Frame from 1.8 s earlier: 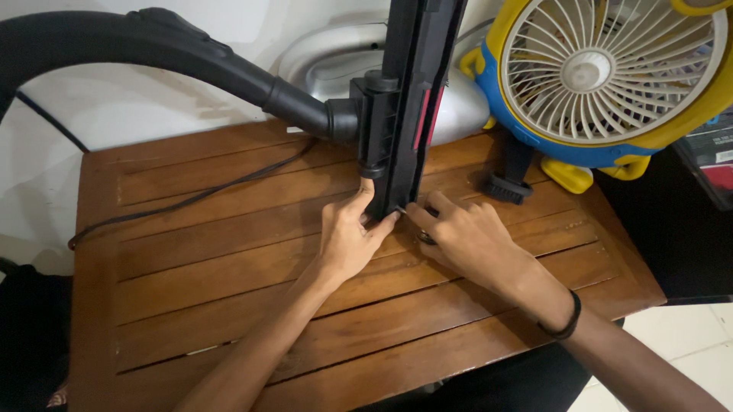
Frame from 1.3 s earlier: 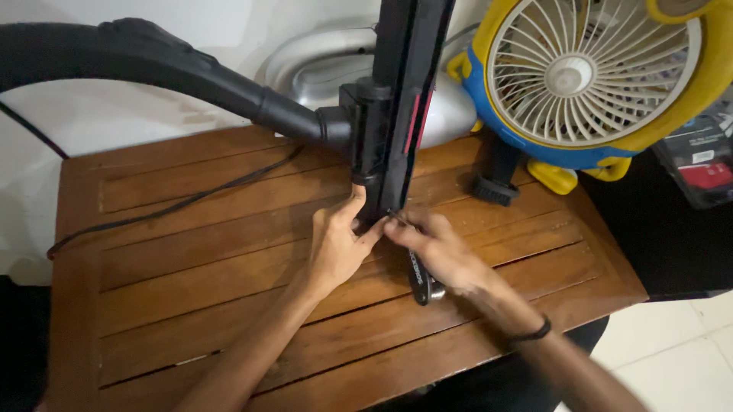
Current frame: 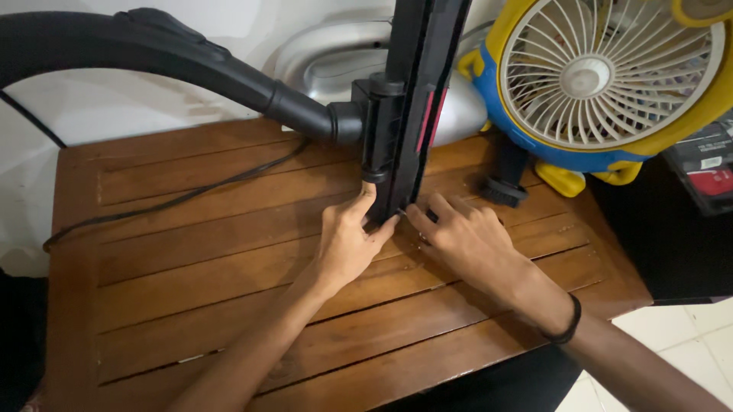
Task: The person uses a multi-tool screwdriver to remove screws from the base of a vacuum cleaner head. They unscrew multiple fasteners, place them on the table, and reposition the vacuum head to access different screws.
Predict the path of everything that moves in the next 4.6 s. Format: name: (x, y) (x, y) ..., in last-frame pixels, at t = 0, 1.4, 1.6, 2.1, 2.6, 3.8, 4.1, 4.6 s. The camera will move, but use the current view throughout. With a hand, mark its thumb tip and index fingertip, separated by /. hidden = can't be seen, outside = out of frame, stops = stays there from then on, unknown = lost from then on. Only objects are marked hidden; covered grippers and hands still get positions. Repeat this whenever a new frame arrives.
black folding multi-tool: (431, 227) (483, 276) (465, 257) (454, 254) (451, 240) (440, 267) (435, 272) (450, 231)
left hand: (398, 215)/(383, 161) (400, 214)/(384, 163) (397, 219)/(383, 172) (401, 219)/(387, 174) (403, 220)/(389, 171) (399, 219)/(388, 176) (399, 218)/(385, 174) (396, 216)/(378, 173)
right hand: (425, 243)/(413, 209) (458, 262)/(466, 221) (441, 269)/(444, 216) (433, 272)/(422, 223) (440, 257)/(427, 223) (407, 239)/(418, 225) (421, 234)/(419, 230) (443, 247)/(425, 217)

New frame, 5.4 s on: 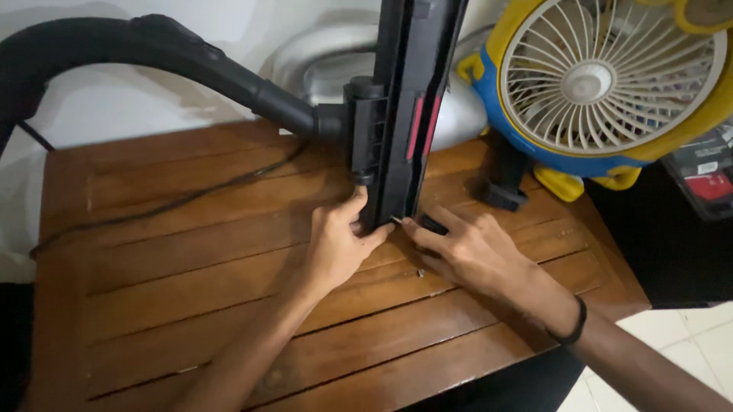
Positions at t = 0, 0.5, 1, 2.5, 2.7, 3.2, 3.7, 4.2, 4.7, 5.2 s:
black vacuum floor head with hose: (404, 106) (407, 109) (405, 108) (353, 167) (356, 167) (357, 167) (358, 172) (352, 170) stops
black folding multi-tool: (435, 235) (426, 260) (441, 278) (442, 207) (446, 208) (459, 211) stops
left hand: (389, 225)/(373, 180) (389, 225)/(377, 188) (391, 224)/(382, 186) (343, 283)/(336, 240) (346, 284)/(333, 245) (352, 283)/(330, 242) (348, 297)/(333, 244) (346, 294)/(333, 254) (350, 300)/(339, 234) (350, 293)/(330, 229)
right hand: (424, 252)/(406, 223) (395, 252)/(404, 237) (419, 238)/(421, 228) (428, 230)/(418, 197) (428, 219)/(426, 183) (376, 219)/(381, 161) (378, 228)/(385, 170) (376, 237)/(384, 167) (379, 237)/(385, 172) (376, 237)/(381, 173)

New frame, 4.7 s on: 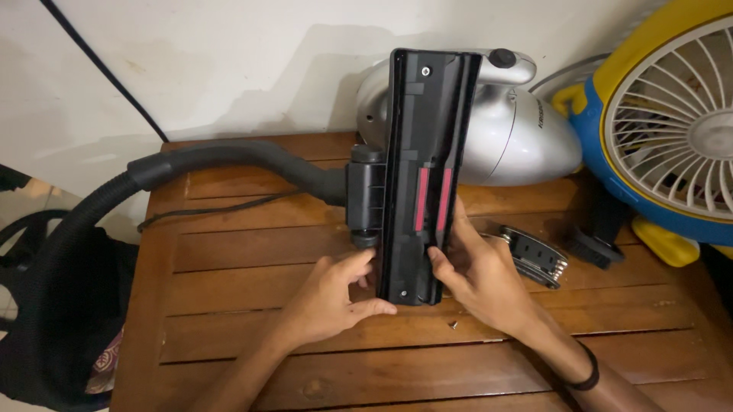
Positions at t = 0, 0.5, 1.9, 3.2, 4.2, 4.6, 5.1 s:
black vacuum floor head with hose: (421, 180) (419, 178) (384, 166) (288, 178) (352, 204) (356, 208) (359, 207)
left hand: (396, 312)/(395, 243) (398, 306)/(387, 238) (370, 253)/(327, 215) (277, 240)/(199, 143) (333, 261)/(271, 177) (342, 268)/(278, 182) (347, 264)/(281, 183)
right hand: (435, 254)/(452, 187) (433, 253)/(448, 188) (408, 219)/(422, 168) (516, 233)/(498, 212) (398, 247)/(386, 233) (366, 254)/(362, 237) (366, 249)/(369, 237)

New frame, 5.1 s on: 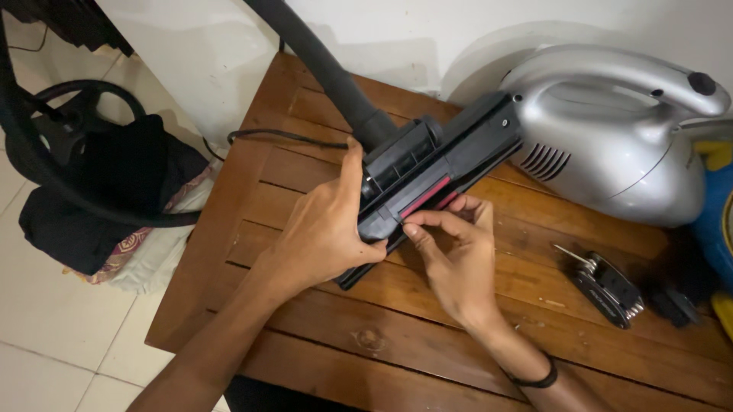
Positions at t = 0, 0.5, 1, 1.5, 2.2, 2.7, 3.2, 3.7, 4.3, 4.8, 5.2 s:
black vacuum floor head with hose: (420, 187) (423, 188) (423, 189) (421, 189) (421, 188) (413, 185) (413, 183) (415, 187) (410, 186) (403, 188) (392, 185)
left hand: (387, 237)/(354, 136) (397, 250)/(359, 131) (395, 249)/(361, 140) (393, 247)/(355, 136) (396, 247)/(358, 131) (392, 240)/(350, 135) (394, 237)/(354, 140) (395, 244)/(354, 142) (394, 237)/(357, 151) (374, 222)/(353, 135) (367, 219)/(344, 156)
right hand: (406, 229)/(413, 219) (411, 232)/(418, 223) (408, 230)/(416, 222) (406, 226)/(414, 221) (408, 223)/(413, 223) (404, 218)/(410, 213) (415, 218)/(411, 206) (414, 243)/(406, 224) (404, 251)/(399, 223) (435, 239)/(422, 214) (599, 288)/(617, 257)

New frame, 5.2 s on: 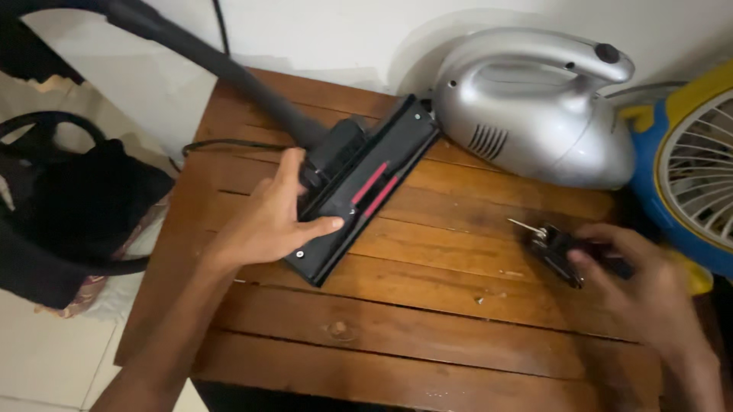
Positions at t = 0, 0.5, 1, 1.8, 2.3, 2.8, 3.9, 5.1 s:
black vacuum floor head with hose: (362, 183) (370, 186) (376, 191) (379, 190) (384, 185) (382, 186) (373, 186) (373, 188)
black folding multi-tool: (564, 255) (589, 256) (576, 241) (507, 251) (426, 220) (419, 219) (411, 229) (406, 235)
left hand: (341, 219)/(311, 159) (345, 227)/(317, 170) (351, 232)/(323, 172) (356, 233)/(327, 169) (362, 232)/(328, 164) (363, 230)/(327, 156) (345, 228)/(309, 143) (343, 234)/(306, 143)
right hand: (569, 258)/(582, 226) (571, 251)/(577, 215) (540, 264)/(572, 206) (484, 272)/(482, 231) (430, 250)/(393, 217) (441, 239)/(397, 221) (417, 238)/(380, 220) (415, 250)/(377, 222)

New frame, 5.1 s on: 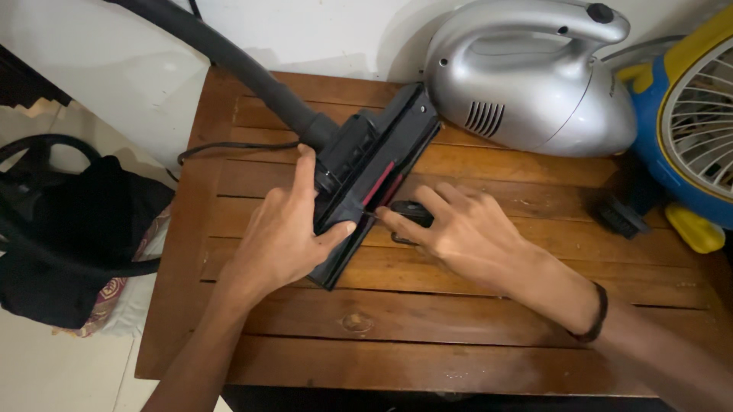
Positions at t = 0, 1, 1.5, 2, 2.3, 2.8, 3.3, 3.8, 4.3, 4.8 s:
black folding multi-tool: (410, 221) (401, 228) (408, 228) (399, 219) (395, 212) (409, 260) (406, 223) (397, 209) (410, 259) (403, 217)
right hand: (420, 236)/(380, 212) (385, 239)/(382, 211) (403, 249)/(385, 212) (410, 242)/(376, 207) (411, 230)/(376, 206) (369, 234)/(372, 221) (402, 247)/(384, 206) (411, 223)/(378, 204) (373, 224)/(371, 231) (402, 240)/(374, 206)

